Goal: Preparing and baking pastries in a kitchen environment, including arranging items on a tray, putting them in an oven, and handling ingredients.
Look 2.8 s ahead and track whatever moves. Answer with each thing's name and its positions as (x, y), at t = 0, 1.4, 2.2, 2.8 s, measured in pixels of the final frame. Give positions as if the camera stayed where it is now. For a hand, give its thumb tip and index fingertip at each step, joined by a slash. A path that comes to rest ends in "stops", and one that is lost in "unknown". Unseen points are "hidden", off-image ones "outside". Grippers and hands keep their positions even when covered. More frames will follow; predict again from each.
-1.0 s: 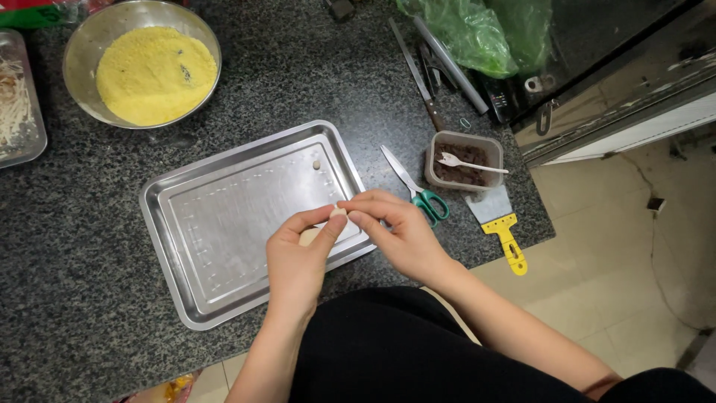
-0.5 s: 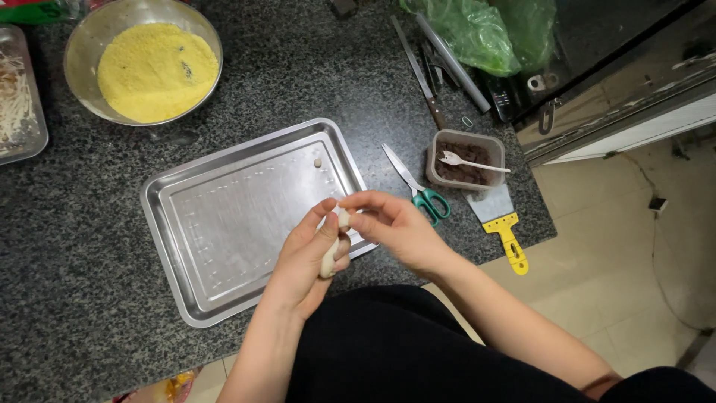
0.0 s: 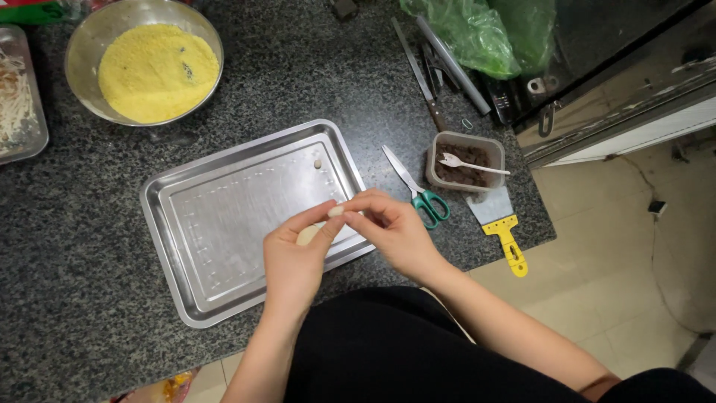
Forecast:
long white dough piece: (308, 235) (326, 251) (323, 246) (324, 264)
left hand: (344, 220)/(334, 203) (330, 213)/(341, 208) (339, 226)/(349, 215) (334, 227)/(349, 232)

